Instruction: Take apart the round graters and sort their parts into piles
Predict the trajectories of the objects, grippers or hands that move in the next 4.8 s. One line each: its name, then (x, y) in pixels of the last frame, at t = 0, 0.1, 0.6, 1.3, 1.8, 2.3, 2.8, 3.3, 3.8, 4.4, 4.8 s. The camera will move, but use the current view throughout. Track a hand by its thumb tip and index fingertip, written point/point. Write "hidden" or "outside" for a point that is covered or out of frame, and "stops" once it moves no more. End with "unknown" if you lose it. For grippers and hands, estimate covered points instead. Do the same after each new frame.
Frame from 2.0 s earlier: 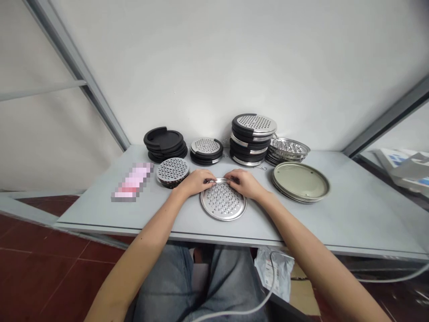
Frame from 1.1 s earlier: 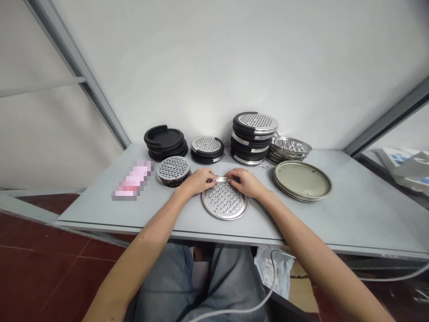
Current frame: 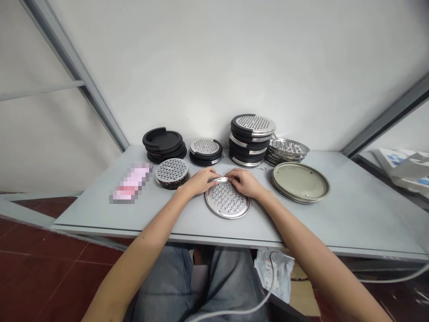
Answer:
flat perforated metal disc: (228, 198) (229, 197) (230, 196) (229, 196) (229, 196) (229, 197) (230, 197) (232, 191) (226, 185) stops
shallow round steel tray: (228, 199) (229, 199) (229, 198) (229, 197) (229, 198) (229, 199) (230, 198) (232, 192) (226, 186) stops
left hand: (218, 182)/(224, 178) (219, 181)/(224, 178) (218, 182)/(223, 182) (218, 182)/(223, 179) (216, 181)/(223, 177) (218, 182)/(224, 177) (218, 181)/(223, 177) (222, 178)/(222, 168) (222, 201)/(222, 169) (222, 205)/(223, 170) (222, 205)/(221, 167)
right hand: (231, 179)/(224, 179) (232, 178)/(224, 178) (232, 178)/(225, 177) (232, 178)/(224, 178) (231, 178)/(223, 177) (231, 178)/(223, 177) (231, 178)/(223, 178) (237, 174)/(230, 171) (234, 173)/(232, 175) (233, 176)/(232, 178) (235, 173)/(233, 175)

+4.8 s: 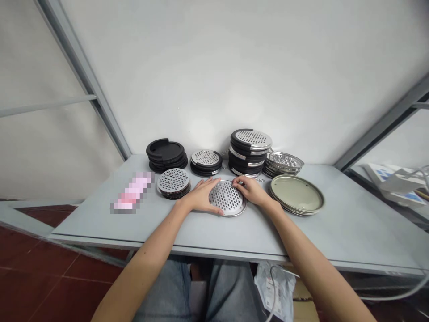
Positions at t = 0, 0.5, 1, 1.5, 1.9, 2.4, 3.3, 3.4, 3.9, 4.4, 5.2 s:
flat perforated metal disc: (226, 196) (229, 189) (226, 183) (217, 185) (176, 174) (177, 177) (174, 179) stops
shallow round steel tray: (227, 199) (228, 202) (231, 198) (231, 198) (231, 198) (231, 198) (229, 195) (230, 195) (230, 192) (227, 194) (290, 191)
left hand: (223, 216)/(222, 178) (222, 215)/(220, 174) (231, 202)/(220, 166) (226, 201)/(216, 169) (189, 180)/(169, 163) (191, 181)/(171, 166) (231, 220)/(222, 181) (231, 221)/(222, 179) (229, 216)/(222, 175) (225, 217)/(217, 178) (215, 199)/(214, 180)
right hand: (235, 184)/(233, 186) (239, 178)/(239, 180) (241, 174)/(240, 167) (237, 180)/(234, 170) (239, 178)/(236, 172) (235, 180)/(232, 176) (238, 184)/(234, 177) (239, 182)/(235, 176) (238, 179)/(235, 175) (238, 201)/(229, 198) (297, 209)/(291, 206)

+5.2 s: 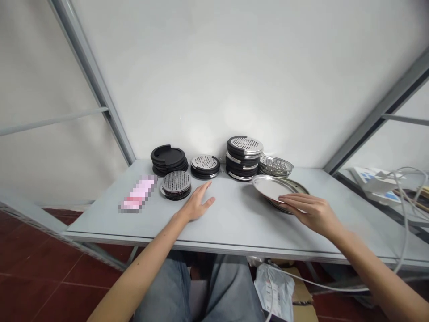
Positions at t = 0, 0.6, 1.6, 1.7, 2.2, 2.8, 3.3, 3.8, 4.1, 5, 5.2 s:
shallow round steel tray: (277, 190) (287, 192) stops
black plastic grater holder: (206, 167) (206, 167) (206, 167) (206, 167) (210, 168) (209, 169) (224, 187) (221, 196) (223, 196) (225, 193) (227, 192)
perforated steel grater lid: (204, 162) (204, 162) (204, 162) (205, 161) (209, 162) (207, 164) (222, 181) (219, 190) (220, 192) (223, 189) (223, 188)
left hand: (214, 198)/(212, 181) (213, 197)/(216, 191) (207, 196)/(211, 197) (207, 196)/(211, 197) (206, 192)/(208, 193) (209, 193)/(211, 196) (204, 192)/(207, 194) (219, 211)/(216, 192) (222, 213)/(217, 194) (223, 203)/(220, 191) (223, 202)/(219, 191)
right hand: (285, 205)/(280, 203) (292, 208)/(288, 203) (212, 177)/(208, 166) (211, 176)/(206, 167) (210, 177)/(210, 171) (210, 171)/(206, 166) (237, 197)/(229, 188) (237, 205)/(229, 198) (234, 213)/(229, 190) (240, 200)/(233, 189) (243, 196)/(236, 187)

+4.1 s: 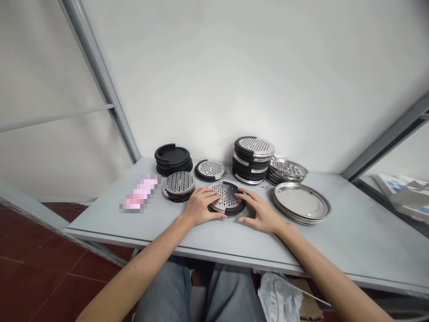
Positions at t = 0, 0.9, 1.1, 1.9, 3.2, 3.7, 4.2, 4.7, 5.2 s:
black plastic grater holder: (227, 200) (230, 197) (232, 197) (237, 200) (260, 182) (233, 195) (231, 197) (227, 168) (176, 145)
left hand: (226, 219)/(221, 198) (228, 209)/(224, 196) (227, 208)/(224, 196) (225, 215)/(229, 203) (224, 217)/(228, 206) (221, 208)/(221, 200) (219, 210)/(226, 201) (190, 174)/(193, 164) (161, 152)/(153, 149)
right hand: (240, 220)/(235, 195) (246, 206)/(240, 194) (250, 202)/(243, 192) (239, 218)/(236, 192) (284, 186)/(274, 177) (244, 208)/(245, 197) (244, 214)/(237, 196) (240, 182)/(237, 174) (180, 152)/(182, 147)

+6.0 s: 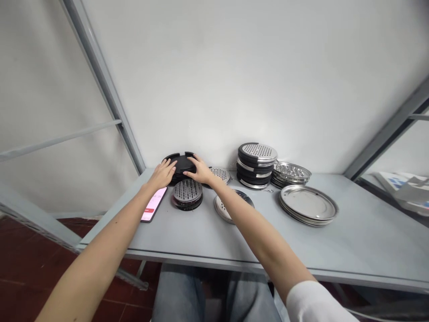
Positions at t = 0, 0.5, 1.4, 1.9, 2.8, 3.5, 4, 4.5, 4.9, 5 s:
left hand: (175, 168)/(176, 161) (174, 167)/(175, 160) (173, 167)/(172, 156) (173, 166)/(174, 161) (232, 225)/(229, 189) (233, 218)/(231, 190) (233, 222)/(230, 192) (234, 221)/(231, 192) (234, 220)/(232, 190) (234, 216)/(231, 191)
right hand: (184, 173)/(188, 158) (185, 170)/(189, 155) (183, 169)/(185, 161) (185, 167)/(189, 155) (237, 199)/(233, 189) (242, 223)/(232, 188) (239, 215)/(231, 190) (239, 221)/(230, 190) (239, 216)/(230, 191) (239, 215)/(231, 192)

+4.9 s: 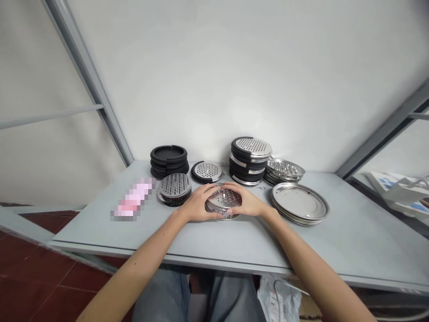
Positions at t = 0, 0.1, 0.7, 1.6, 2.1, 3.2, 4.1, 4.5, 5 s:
perforated steel grater lid: (223, 199) (224, 197) (224, 190) (226, 186) (260, 166) (289, 162) (287, 166) stops
shallow round steel tray: (223, 216) (223, 216) (223, 216) (223, 216) (223, 216) (223, 216) (233, 210) (232, 208) (229, 207)
left hand: (222, 218)/(222, 187) (222, 214)/(222, 187) (219, 200)/(220, 187) (212, 190)/(216, 186) (211, 192)/(216, 184) (212, 193)/(217, 190) (221, 212)/(221, 192) (220, 225)/(222, 191) (216, 211)/(217, 191)
right hand: (228, 214)/(220, 187) (228, 213)/(221, 188) (233, 202)/(230, 183) (243, 185)/(237, 181) (285, 167)/(283, 164) (298, 161)/(305, 163) (266, 175)/(258, 172) (232, 192)/(224, 191) (231, 195)/(226, 195)

